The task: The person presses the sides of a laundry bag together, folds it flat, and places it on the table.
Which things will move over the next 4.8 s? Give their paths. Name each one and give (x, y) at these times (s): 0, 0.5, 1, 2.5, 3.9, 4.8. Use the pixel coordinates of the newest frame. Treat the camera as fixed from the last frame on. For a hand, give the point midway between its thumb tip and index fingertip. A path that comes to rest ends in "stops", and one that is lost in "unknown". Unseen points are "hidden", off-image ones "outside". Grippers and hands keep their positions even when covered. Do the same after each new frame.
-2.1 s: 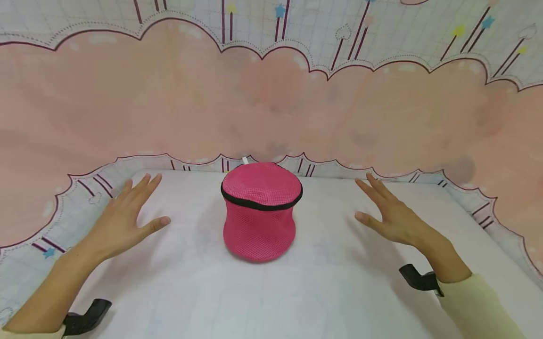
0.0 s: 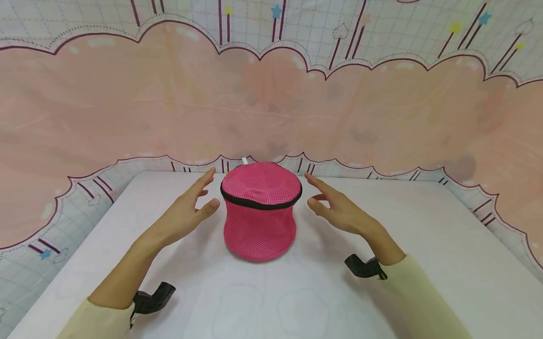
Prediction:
left hand: (213, 183) (223, 181) (231, 181) (234, 187) (239, 196) (238, 198)
right hand: (300, 187) (290, 182) (283, 182) (274, 190) (272, 195) (270, 198)

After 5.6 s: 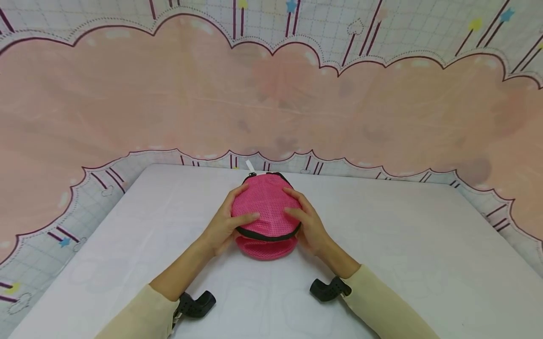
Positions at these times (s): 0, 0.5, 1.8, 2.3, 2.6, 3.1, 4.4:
left hand: (247, 198) (248, 200) (256, 193) (260, 204) (260, 209) (261, 215) (261, 219)
right hand: (278, 198) (278, 199) (276, 188) (262, 192) (262, 198) (261, 204) (261, 208)

